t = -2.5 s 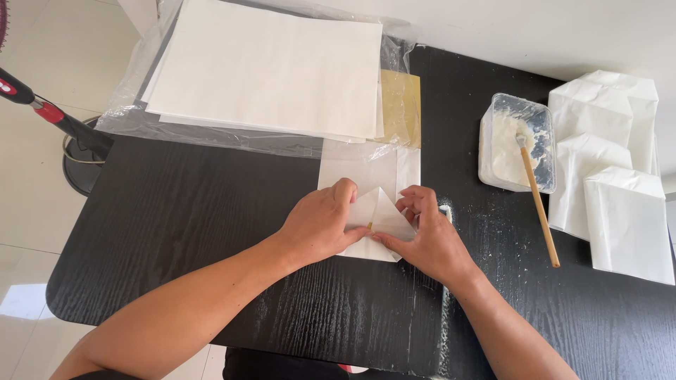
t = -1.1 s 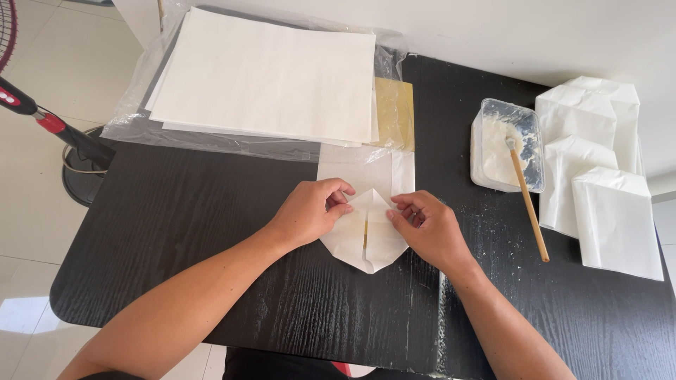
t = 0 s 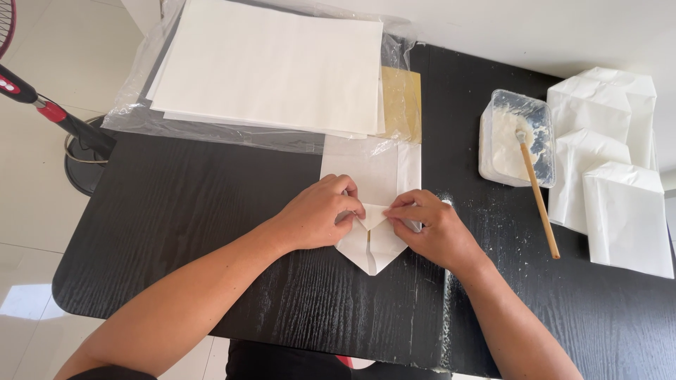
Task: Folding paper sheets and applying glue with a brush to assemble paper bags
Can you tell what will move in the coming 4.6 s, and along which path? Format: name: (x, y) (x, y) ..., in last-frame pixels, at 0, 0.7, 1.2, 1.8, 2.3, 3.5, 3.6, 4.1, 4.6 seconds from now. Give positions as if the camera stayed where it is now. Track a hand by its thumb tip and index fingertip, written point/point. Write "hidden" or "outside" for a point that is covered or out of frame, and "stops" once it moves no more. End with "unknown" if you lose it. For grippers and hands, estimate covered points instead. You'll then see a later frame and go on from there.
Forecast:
partly folded white paper bag: (371, 201) (371, 201) (371, 201) (371, 200) (371, 194) (387, 170) (388, 169) (388, 170) (389, 187)
wooden glue brush: (539, 194) (539, 194) (539, 194) (539, 194) (539, 194) (543, 188) (577, 178) (629, 169) (626, 172)
left hand: (350, 218)/(354, 220) (362, 228)/(362, 226) (354, 233)/(364, 233) (356, 289)/(361, 238) (364, 232)/(365, 209) (374, 202)/(379, 172) (372, 192)/(375, 170) (370, 184)/(376, 177) (377, 187)/(369, 195)
right hand: (396, 220)/(387, 214) (386, 218)/(388, 214) (383, 222)/(390, 210) (376, 277)/(383, 198) (369, 229)/(380, 197) (521, 191)/(520, 174) (552, 173)/(548, 162) (595, 157)/(589, 158) (667, 165)/(625, 169)

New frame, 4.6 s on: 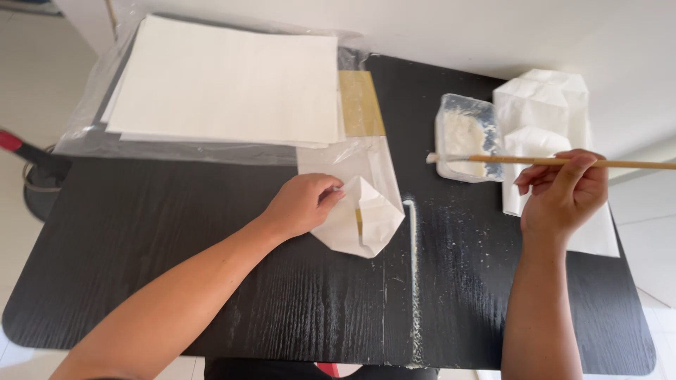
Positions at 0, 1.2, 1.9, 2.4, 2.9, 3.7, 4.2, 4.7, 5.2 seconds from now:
wooden glue brush: (555, 161) (439, 152) (451, 184) (476, 188) (457, 190) (453, 196) (468, 187) (478, 188) (486, 185)
right hand: (590, 153)/(558, 159) (401, 161)/(409, 166) (415, 185)/(418, 185) (441, 186)/(438, 182) (426, 183)/(423, 182) (421, 190)/(415, 187) (438, 186)/(426, 192) (444, 186)/(433, 190) (447, 185)/(436, 186)

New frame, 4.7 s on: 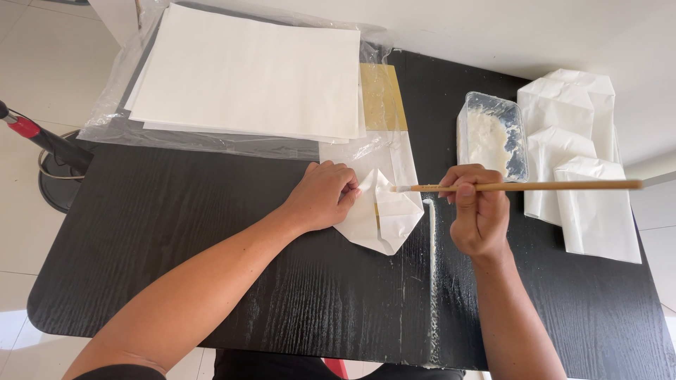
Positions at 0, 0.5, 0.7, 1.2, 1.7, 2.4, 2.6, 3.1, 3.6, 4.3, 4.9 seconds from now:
wooden glue brush: (513, 187) (520, 186) (509, 189) (521, 197) (523, 191) (502, 179) (480, 186) (514, 172) (495, 168) (483, 182) (480, 189)
left hand: (352, 193)/(350, 197) (353, 195)/(350, 198) (352, 194)/(350, 199) (353, 193)/(352, 195) (353, 193)/(356, 186) (349, 197)/(357, 171) (348, 197)/(357, 171) (351, 201)/(344, 194) (348, 199)/(347, 201) (347, 196)/(345, 200) (355, 207)/(341, 200)
right hand: (471, 184)/(459, 189) (474, 183)/(461, 184) (461, 184)/(449, 185) (472, 194)/(461, 190) (477, 187)/(468, 182) (460, 182)/(452, 181) (442, 180)/(436, 180) (479, 170)/(476, 168) (442, 177)/(443, 177) (427, 185)/(433, 185) (421, 184)/(431, 184)

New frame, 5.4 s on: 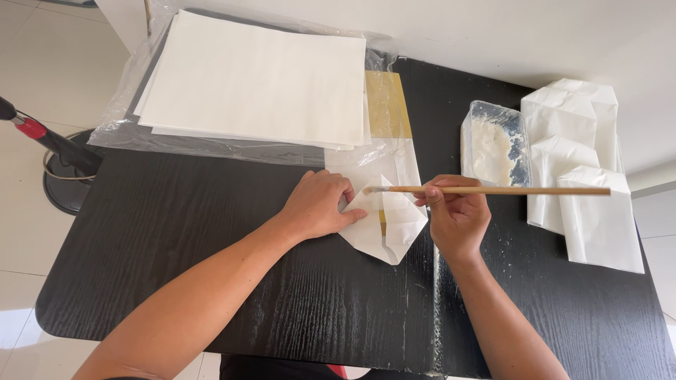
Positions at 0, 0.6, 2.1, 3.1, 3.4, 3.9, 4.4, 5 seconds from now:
wooden glue brush: (487, 190) (508, 197) (496, 188) (495, 205) (514, 184) (538, 188) (537, 190) (516, 190)
right hand: (431, 186)/(439, 187) (453, 185)/(456, 186) (438, 193)/(439, 191) (436, 190)/(438, 190) (456, 189)/(453, 186) (474, 186)/(465, 183) (473, 185)/(464, 184) (461, 189)/(450, 183)

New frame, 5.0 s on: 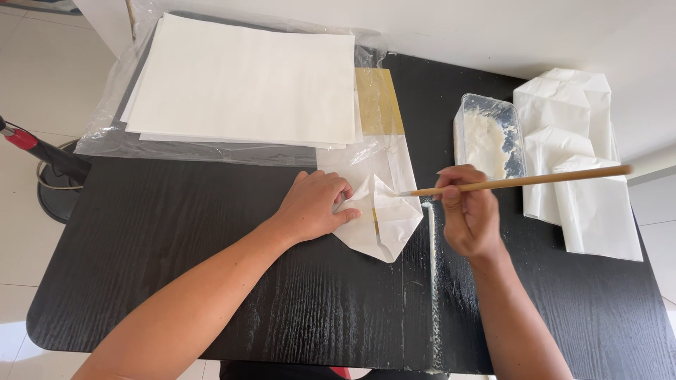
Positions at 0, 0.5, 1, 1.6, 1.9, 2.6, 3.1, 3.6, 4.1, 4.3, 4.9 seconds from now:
wooden glue brush: (509, 183) (466, 207) (507, 187) (472, 202) (510, 194) (496, 197) (472, 201) (479, 199) (487, 197) (459, 206) (457, 207)
left hand: (353, 214)/(348, 200) (354, 214)/(348, 199) (353, 214)/(348, 199) (354, 215)/(347, 200) (353, 215)/(345, 201) (354, 216)/(344, 202) (355, 214)/(346, 202) (353, 214)/(344, 201) (354, 213)/(345, 191) (354, 215)/(343, 184) (355, 212)/(344, 166)
right hand: (455, 184)/(443, 178) (418, 195)/(416, 194) (453, 191)/(439, 183) (422, 193)/(417, 190) (455, 193)/(442, 187) (445, 191)/(434, 187) (422, 193)/(417, 191) (431, 195)/(424, 192) (438, 196)/(424, 191) (409, 200)/(406, 195) (407, 203)/(404, 200)

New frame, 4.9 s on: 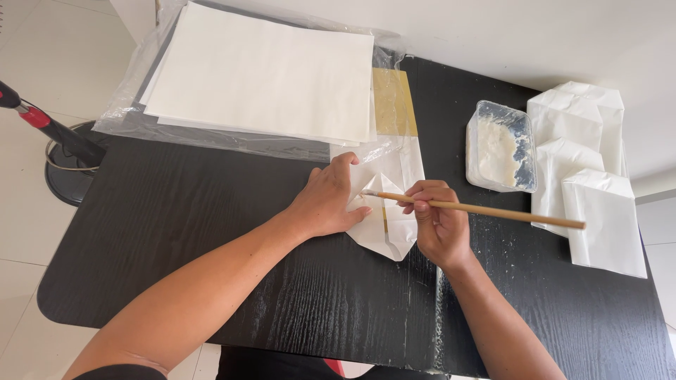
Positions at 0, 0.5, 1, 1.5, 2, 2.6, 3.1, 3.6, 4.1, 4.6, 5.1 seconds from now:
partly folded white paper bag: (381, 194) (382, 194) (383, 192) (379, 183) (377, 181) (379, 182) (377, 183) (379, 183) (380, 183) (376, 178) (380, 178)
wooden glue brush: (471, 208) (475, 205) (586, 180) (541, 188) (493, 182) stops
left hand: (365, 209)/(358, 162) (370, 213)/(357, 163) (372, 228)/(362, 163) (366, 206)/(358, 154) (364, 198)/(355, 152) (356, 192)/(353, 152) (356, 192)/(358, 154) (359, 202)/(368, 195) (380, 233)/(375, 210) (373, 221)/(368, 203) (373, 222)/(373, 213)
right hand: (419, 202)/(416, 199) (424, 200)/(418, 198) (552, 153)/(554, 157) (529, 165)/(541, 165) (569, 219)/(558, 192) (406, 198)/(412, 173) (394, 201)/(396, 174) (397, 204)/(391, 192) (412, 236)/(387, 209) (387, 220)/(393, 187) (392, 243)/(381, 218)

